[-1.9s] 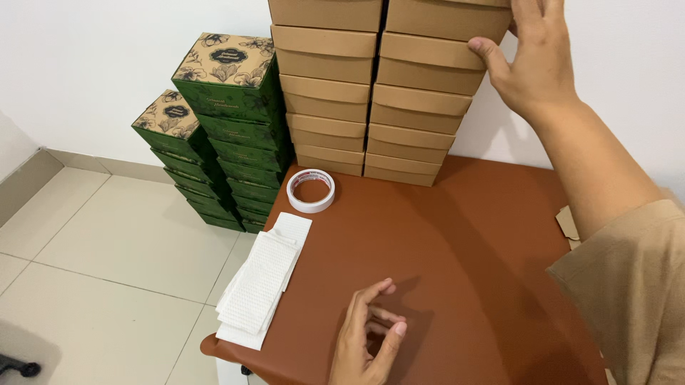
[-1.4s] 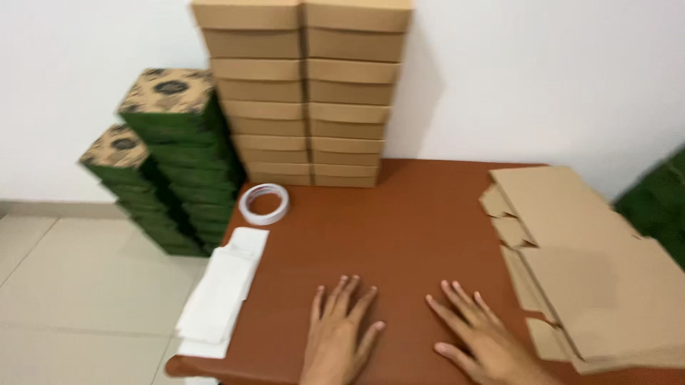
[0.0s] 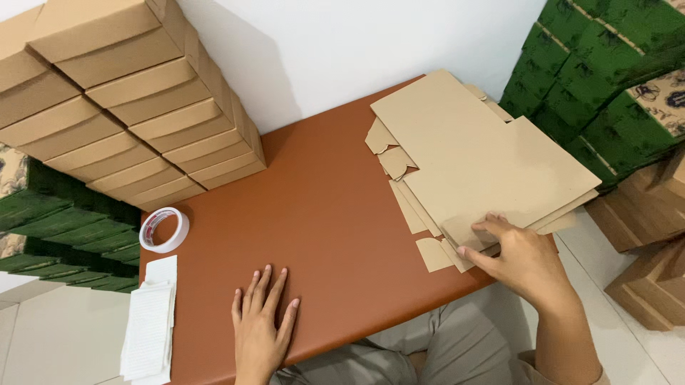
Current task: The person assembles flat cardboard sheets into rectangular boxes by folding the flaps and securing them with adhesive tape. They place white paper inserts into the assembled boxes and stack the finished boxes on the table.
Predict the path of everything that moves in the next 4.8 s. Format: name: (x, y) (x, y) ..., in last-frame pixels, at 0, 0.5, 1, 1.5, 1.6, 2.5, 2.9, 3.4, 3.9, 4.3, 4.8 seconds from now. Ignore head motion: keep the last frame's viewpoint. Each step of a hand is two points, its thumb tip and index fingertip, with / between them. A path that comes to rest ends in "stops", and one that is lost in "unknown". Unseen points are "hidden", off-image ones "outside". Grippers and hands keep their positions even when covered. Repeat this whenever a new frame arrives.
flat brown cardboard box blank: (482, 160) (482, 162) (481, 138) (339, 261) (323, 263) (331, 237) (335, 240) (331, 243) (336, 242) (331, 240) (327, 239)
left hand: (295, 303)/(285, 271) (293, 303)/(284, 271) (293, 303)/(285, 272) (311, 374)/(294, 333) (297, 374)/(307, 346) (290, 309)/(275, 317) (282, 306)/(278, 292) (269, 306)/(279, 296) (269, 308)/(281, 297) (268, 306)/(279, 297) (273, 310)/(274, 292)
right hand: (465, 251)/(477, 229) (490, 249)/(477, 230) (552, 178)/(522, 170) (344, 355)/(336, 339) (349, 351)/(332, 342) (363, 290)/(370, 267) (383, 301)/(352, 283) (283, 363)/(273, 326) (398, 301)/(388, 270) (322, 344)/(308, 313) (345, 320)/(331, 291)

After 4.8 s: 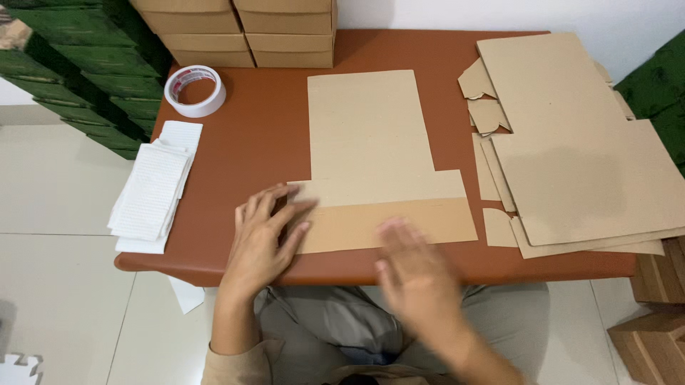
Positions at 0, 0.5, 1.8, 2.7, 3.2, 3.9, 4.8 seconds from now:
flat brown cardboard box blank: (374, 174) (380, 202) (379, 208) (384, 205) (384, 207) (380, 207) (369, 242)
left hand: (308, 224)/(313, 205) (323, 312)/(328, 232) (307, 211)/(288, 195) (300, 212)/(305, 188) (300, 213)/(305, 189) (333, 251)/(314, 189) (309, 319)/(327, 257)
right hand: (382, 264)/(382, 227) (422, 298)/(418, 239) (442, 233)/(425, 205) (365, 296)/(378, 244) (415, 292)/(429, 250) (376, 233)/(381, 193) (390, 323)/(367, 305)

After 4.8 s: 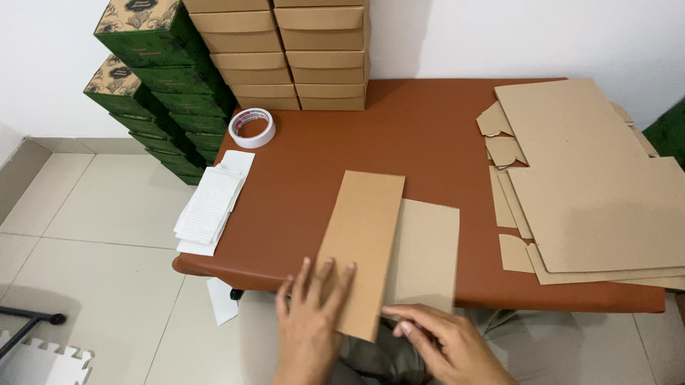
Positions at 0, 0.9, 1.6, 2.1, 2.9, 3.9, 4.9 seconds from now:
flat brown cardboard box blank: (387, 255) (406, 199) (400, 189) (393, 182) (406, 192) (391, 227) (385, 221)
left hand: (330, 325)/(349, 266) (387, 301)/(383, 272) (363, 247)/(353, 245) (341, 243)/(349, 243) (359, 265)/(366, 245) (352, 252)/(331, 263) (336, 239)/(354, 219)
right hand: (402, 328)/(383, 311) (420, 284)/(410, 270) (432, 273)/(420, 259) (368, 283)/(366, 256) (449, 295)/(454, 267) (436, 208)/(430, 203) (325, 295)/(334, 261)

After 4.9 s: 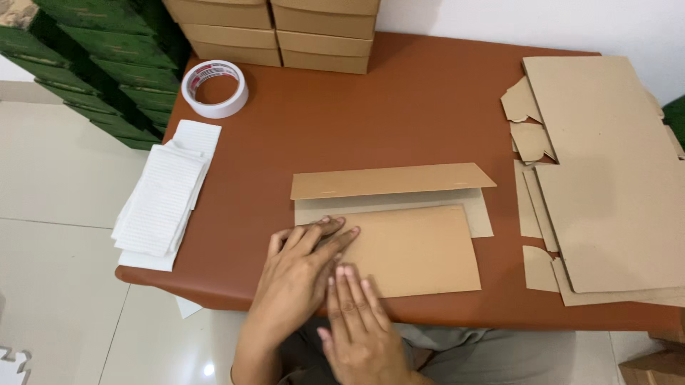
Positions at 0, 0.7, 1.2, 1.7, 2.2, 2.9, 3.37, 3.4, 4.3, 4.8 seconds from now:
flat brown cardboard box blank: (394, 233) (389, 236) (389, 231) (388, 237) (375, 264) (419, 238) (382, 234) (386, 233) (377, 214) (380, 214)
left hand: (333, 256)/(356, 230) (337, 256)/(339, 215) (337, 254)/(332, 211) (341, 257)/(333, 211) (284, 266)/(287, 246) (293, 275)/(311, 248) (275, 294)/(279, 261) (279, 293)/(280, 259) (300, 261)/(329, 249) (299, 259)/(330, 249)
right hand: (318, 327)/(329, 282) (443, 318)/(449, 279) (365, 252)/(363, 216) (431, 251)/(443, 211) (440, 295)/(424, 301) (449, 311)/(437, 263) (386, 301)/(371, 290) (387, 299)/(373, 290) (379, 285)/(354, 269) (387, 292)/(360, 267)

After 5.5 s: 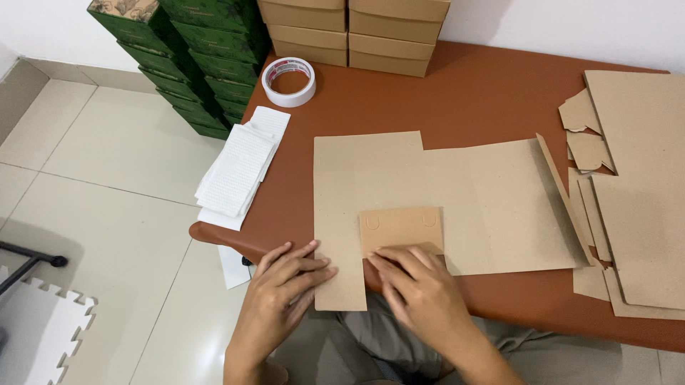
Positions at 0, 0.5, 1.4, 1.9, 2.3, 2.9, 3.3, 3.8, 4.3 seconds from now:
flat brown cardboard box blank: (437, 209) (427, 202) (410, 194) (426, 195) (430, 200) (427, 197) (424, 197) stops
left hand: (320, 283)/(334, 271) (323, 256)/(309, 268) (312, 228)/(320, 226) (302, 223)/(308, 203) (440, 232)/(452, 205) (435, 256)/(432, 220) (441, 236)/(434, 251) (430, 236)/(437, 240) (433, 237)/(434, 237)
right hand: (382, 275)/(370, 256) (355, 257)/(360, 254) (321, 265)/(306, 257) (452, 277)/(451, 252) (483, 274)/(480, 243) (493, 281)/(475, 245) (473, 261)/(475, 244) (476, 248)/(470, 237) (441, 263)/(433, 252)

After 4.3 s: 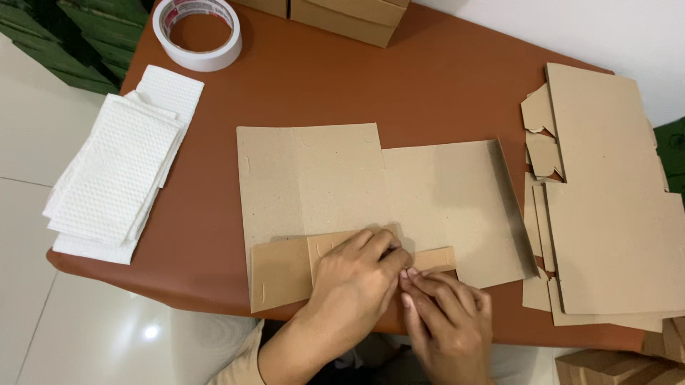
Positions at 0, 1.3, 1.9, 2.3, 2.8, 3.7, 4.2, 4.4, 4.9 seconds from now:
flat brown cardboard box blank: (387, 214) (352, 208) (352, 200) (352, 201) (353, 201) (352, 204) (351, 207) (349, 207) (346, 227)
left hand: (401, 263)/(402, 263) (412, 315)/(406, 297) (406, 276)/(409, 278) (410, 273)/(405, 277) (413, 287)/(409, 281) (460, 343)/(490, 282) (459, 343)/(482, 287) (459, 343)/(481, 287) (475, 346)/(483, 294)
right hand: (407, 291)/(399, 278) (479, 319)/(465, 301) (467, 298)/(461, 287) (442, 313)/(426, 294) (469, 324)/(465, 288) (490, 345)/(494, 318) (497, 302)/(494, 285) (488, 321)/(488, 305) (495, 331)/(500, 305)

